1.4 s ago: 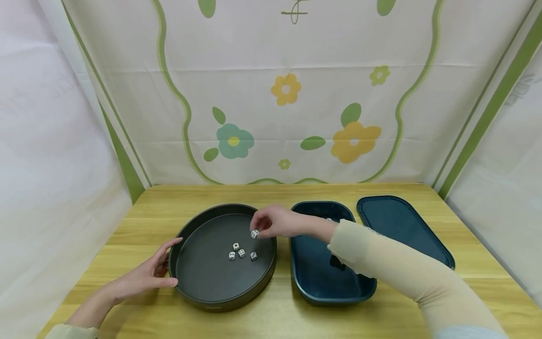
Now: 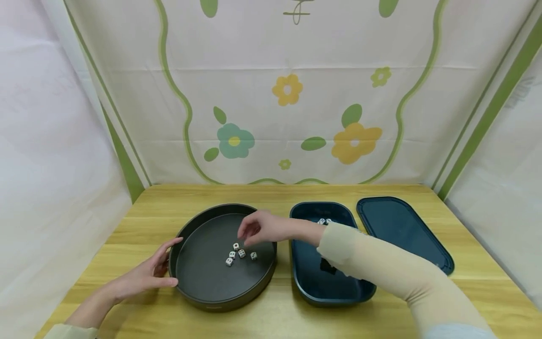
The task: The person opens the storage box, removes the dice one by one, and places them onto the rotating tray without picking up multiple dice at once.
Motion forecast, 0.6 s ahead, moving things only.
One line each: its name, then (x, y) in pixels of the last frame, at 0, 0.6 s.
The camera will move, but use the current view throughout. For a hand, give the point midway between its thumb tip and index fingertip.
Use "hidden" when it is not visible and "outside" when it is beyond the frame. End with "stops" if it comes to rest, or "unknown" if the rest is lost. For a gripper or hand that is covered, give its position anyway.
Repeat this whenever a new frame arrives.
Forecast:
right hand: (241, 245) (290, 221)

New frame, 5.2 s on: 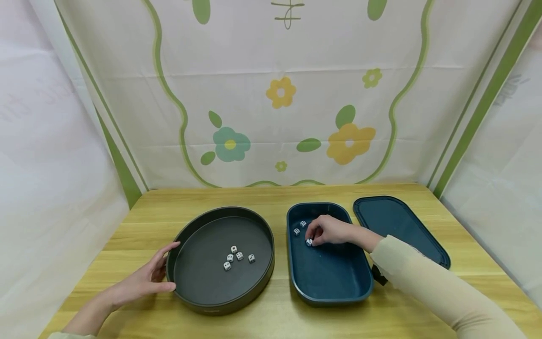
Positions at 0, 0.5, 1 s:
small white die: (309, 242) (301, 224) (273, 219)
right hand: (310, 245) (301, 228) (273, 224)

